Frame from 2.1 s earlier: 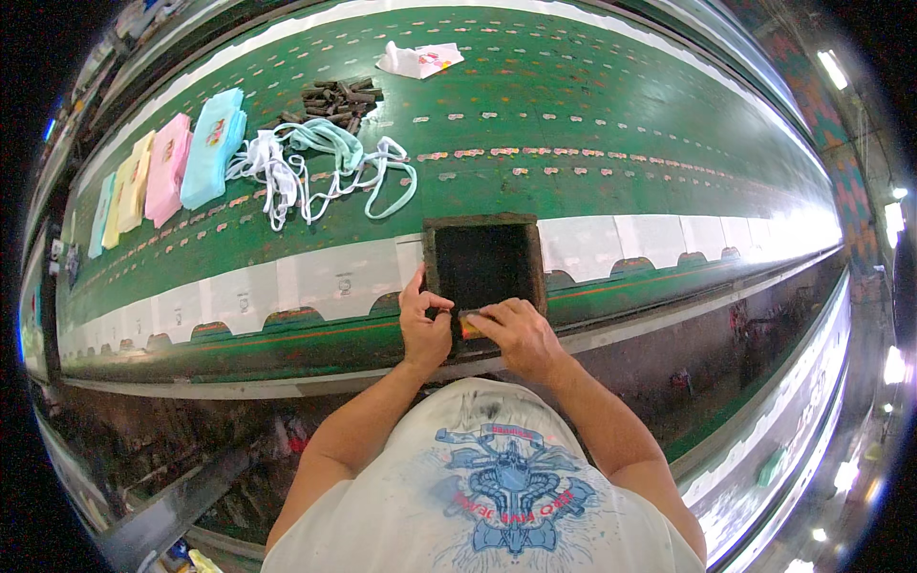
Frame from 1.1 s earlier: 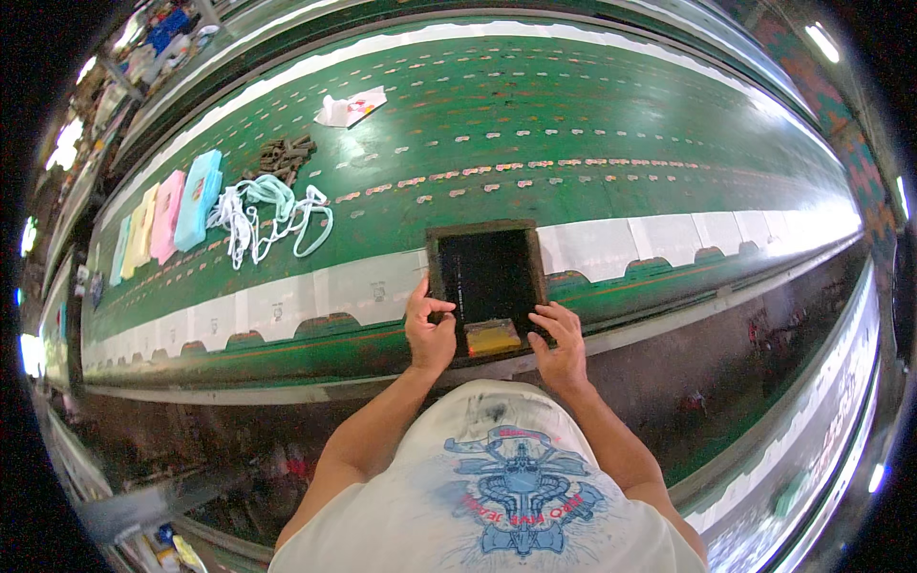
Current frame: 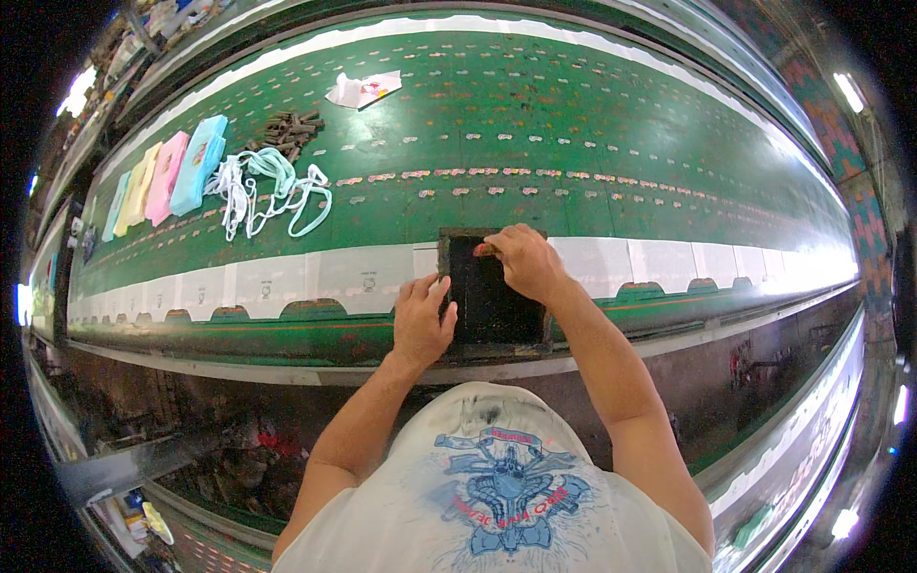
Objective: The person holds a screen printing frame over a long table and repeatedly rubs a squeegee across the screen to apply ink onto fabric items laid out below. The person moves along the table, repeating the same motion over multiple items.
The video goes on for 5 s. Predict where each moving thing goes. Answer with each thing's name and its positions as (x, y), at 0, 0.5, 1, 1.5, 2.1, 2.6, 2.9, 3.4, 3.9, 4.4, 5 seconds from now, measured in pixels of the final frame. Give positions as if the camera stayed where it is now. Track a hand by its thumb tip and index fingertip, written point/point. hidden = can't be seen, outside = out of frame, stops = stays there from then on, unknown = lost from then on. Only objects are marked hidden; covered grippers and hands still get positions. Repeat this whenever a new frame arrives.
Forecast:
wooden screen printing frame: (494, 292) (493, 295) (499, 291) (587, 288) (594, 287) (593, 285) (596, 286) (595, 288) (626, 281) (667, 281) (664, 283)
small yellow-orange squeegee: (497, 249) (488, 327) (496, 336) (591, 330) (599, 328) (602, 285) (598, 251) (601, 325) (630, 322) (676, 316) (681, 317)
left hand: (448, 308)/(445, 279) (448, 309)/(448, 281) (453, 313)/(459, 291) (542, 306)/(549, 289) (546, 305)/(548, 285) (555, 305)/(552, 277) (558, 299)/(558, 277) (559, 307)/(563, 282) (583, 310)/(598, 294) (630, 304)/(633, 282) (635, 306)/(641, 295)
right hand: (501, 256)/(484, 249) (496, 338)/(474, 319) (511, 351)/(504, 330) (604, 343)/(600, 326) (611, 340)/(604, 322) (610, 292)/(594, 285) (608, 258)/(591, 245) (611, 336)/(596, 317) (639, 334)/(637, 317) (684, 324)/(683, 312) (685, 324)/(676, 312)

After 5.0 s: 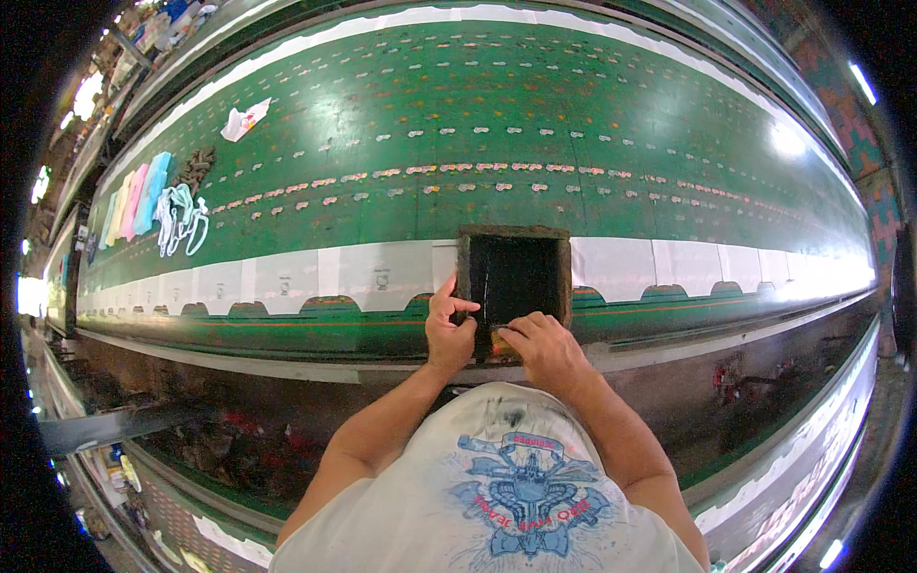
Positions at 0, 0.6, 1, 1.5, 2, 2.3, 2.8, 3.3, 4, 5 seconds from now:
wooden screen printing frame: (514, 292) (512, 292) (512, 293) (547, 289) (626, 289) (635, 293) (625, 289) (624, 289) (653, 297) (653, 297)
small yellow-orange squeegee: (513, 341) (514, 263) (511, 334) (544, 341) (618, 331) (631, 333) (632, 293) (630, 283) (653, 338) (653, 338)
left hand: (468, 319)/(472, 308) (472, 324)/(475, 321) (473, 321)/(476, 320) (499, 314)/(501, 318) (567, 306)/(571, 290) (567, 306)/(558, 265) (569, 307)/(570, 305) (574, 312)/(575, 308) (573, 264)/(573, 239) unknown
right hand: (521, 351)/(504, 333) (526, 273)/(505, 258) (518, 346)/(501, 325) (577, 342)/(584, 320) (645, 337)/(650, 317) (632, 349)/(634, 328) (633, 295)/(620, 286) (629, 291)/(612, 281) (702, 296)/(704, 287) unknown

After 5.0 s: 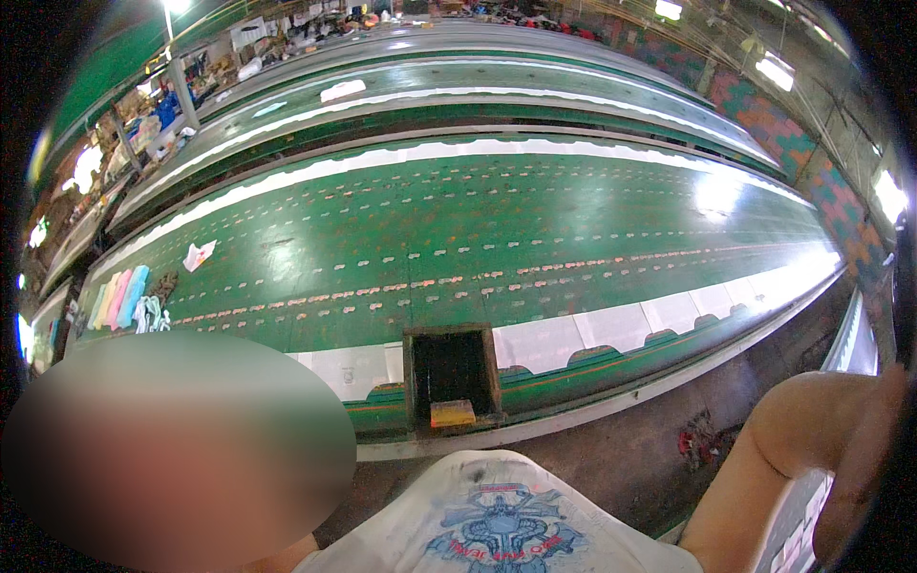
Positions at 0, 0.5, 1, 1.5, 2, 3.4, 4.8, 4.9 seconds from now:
wooden screen printing frame: (451, 377) (451, 377) (451, 377) (451, 377) (451, 377) (538, 358) (547, 367) (548, 368)
small yellow-orange squeegee: (453, 414) (453, 414) (453, 414) (453, 414) (453, 414) (547, 396) (548, 362) (550, 368)
left hand: (243, 558)/(237, 571) (344, 497)/(348, 484) (358, 432)/(354, 407) (299, 444)/(286, 415) (224, 429)/(210, 398) (506, 388)/(511, 381) (517, 394)/(519, 391) (517, 395)/(519, 391)
right hand: (842, 405)/(867, 344) (779, 285)/(789, 253) (744, 285)/(751, 260) (736, 285)/(745, 258) (717, 259)/(725, 230) (561, 406)/(547, 392) (556, 366)/(539, 358) (558, 373)/(540, 364)

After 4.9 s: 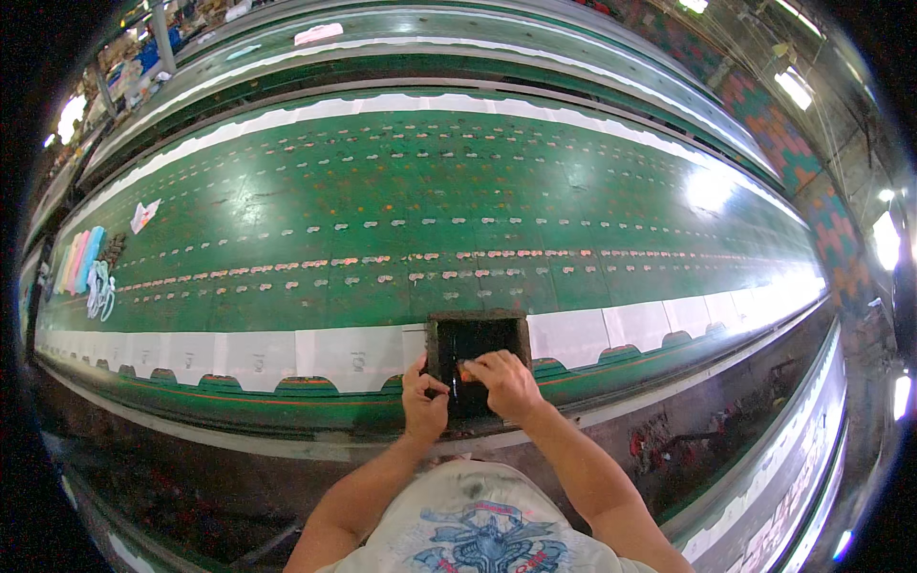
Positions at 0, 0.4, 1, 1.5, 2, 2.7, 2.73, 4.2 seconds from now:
wooden screen printing frame: (480, 367) (474, 360) (552, 350) (555, 350) (560, 347) (564, 353) (565, 353) (616, 341)
small yellow-orange squeegee: (481, 370) (482, 403) (583, 387) (595, 384) (594, 355) (592, 360) (593, 365) (671, 362)
left hand: (441, 394)/(443, 390) (437, 386)/(443, 379) (526, 372)/(530, 373) (534, 372)/(535, 373) (539, 370)/(540, 372) (543, 374)/(545, 374) (544, 374)/(546, 374) (608, 362)/(610, 360)
right hand: (488, 378)/(467, 366) (489, 418)/(472, 395) (584, 397)/(577, 384) (591, 401)/(583, 384) (589, 359)/(575, 352) (588, 370)/(572, 359) (589, 376)/(572, 364) (661, 374)/(657, 362)

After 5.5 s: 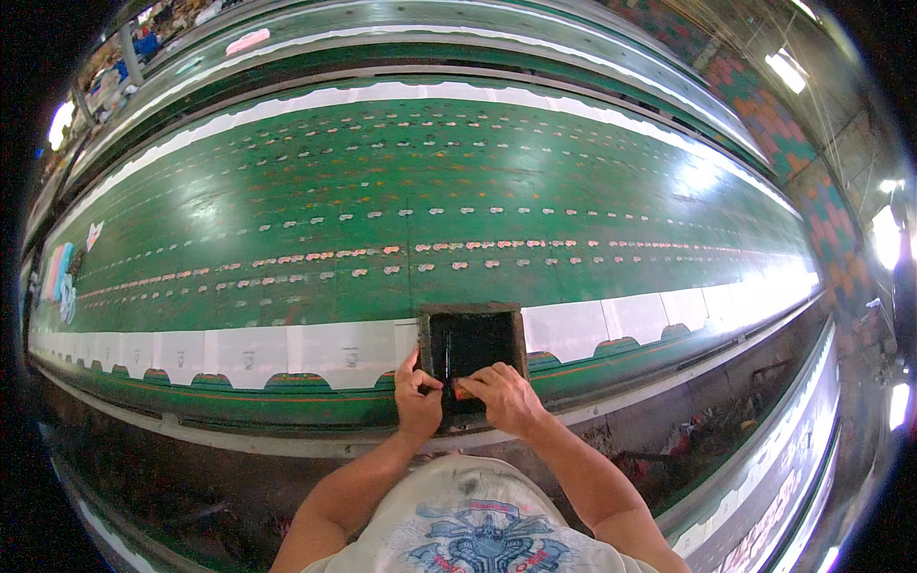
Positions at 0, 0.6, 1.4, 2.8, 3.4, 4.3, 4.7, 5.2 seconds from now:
wooden screen printing frame: (473, 364) (484, 359) (568, 346) (568, 347) (622, 334) (632, 331) (636, 331) (641, 334)
small yellow-orange squeegee: (476, 388) (488, 405) (579, 386) (582, 384) (630, 370) (655, 362) (643, 301) (652, 351)
left hand: (436, 387)/(436, 389) (446, 383)/(447, 386) (525, 371)/(526, 370) (534, 370)/(537, 371) (589, 355)/(594, 357) (607, 354)/(610, 354) (611, 354)/(616, 353) (618, 350)/(618, 338)
right hand: (487, 399)/(461, 382) (529, 397)/(530, 381) (586, 407)/(584, 387) (587, 394)/(573, 377) (637, 380)/(633, 365) (658, 369)/(649, 361) (647, 307)/(636, 302) (657, 357)/(644, 344)

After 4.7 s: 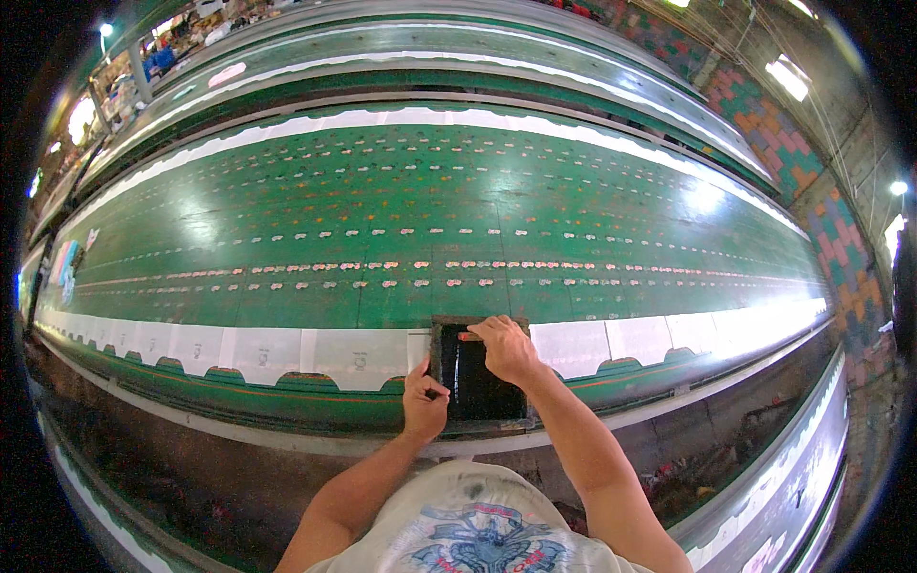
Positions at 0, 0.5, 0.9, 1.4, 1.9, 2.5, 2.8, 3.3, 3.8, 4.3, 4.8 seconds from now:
wooden screen printing frame: (481, 372) (482, 377) (478, 375) (540, 366) (575, 365) (568, 363) (571, 365) (572, 365) (593, 359) (638, 354) (634, 355)
small yellow-orange squeegee: (480, 335) (482, 399) (478, 417) (540, 409) (581, 403) (577, 365) (575, 332) (580, 401) (593, 399) (640, 388) (655, 385)
left hand: (444, 395)/(444, 395) (446, 392)/(444, 377) (440, 396)/(446, 380) (500, 390)/(510, 380) (531, 387)/(537, 378) (534, 387)/(539, 383) (537, 388)/(542, 385) (538, 388)/(542, 386) (557, 380)/(563, 381) (604, 373)/(609, 371) (607, 373)/(610, 371)
right hand: (485, 343)/(468, 337) (491, 408)/(468, 390) (496, 425)/(493, 402) (576, 405)/(579, 388) (597, 413)/(597, 396) (585, 368)/(570, 367) (582, 340)/(568, 330) (588, 411)/(570, 394) (627, 392)/(628, 377) (669, 384)/(670, 372) (658, 399)/(654, 382)

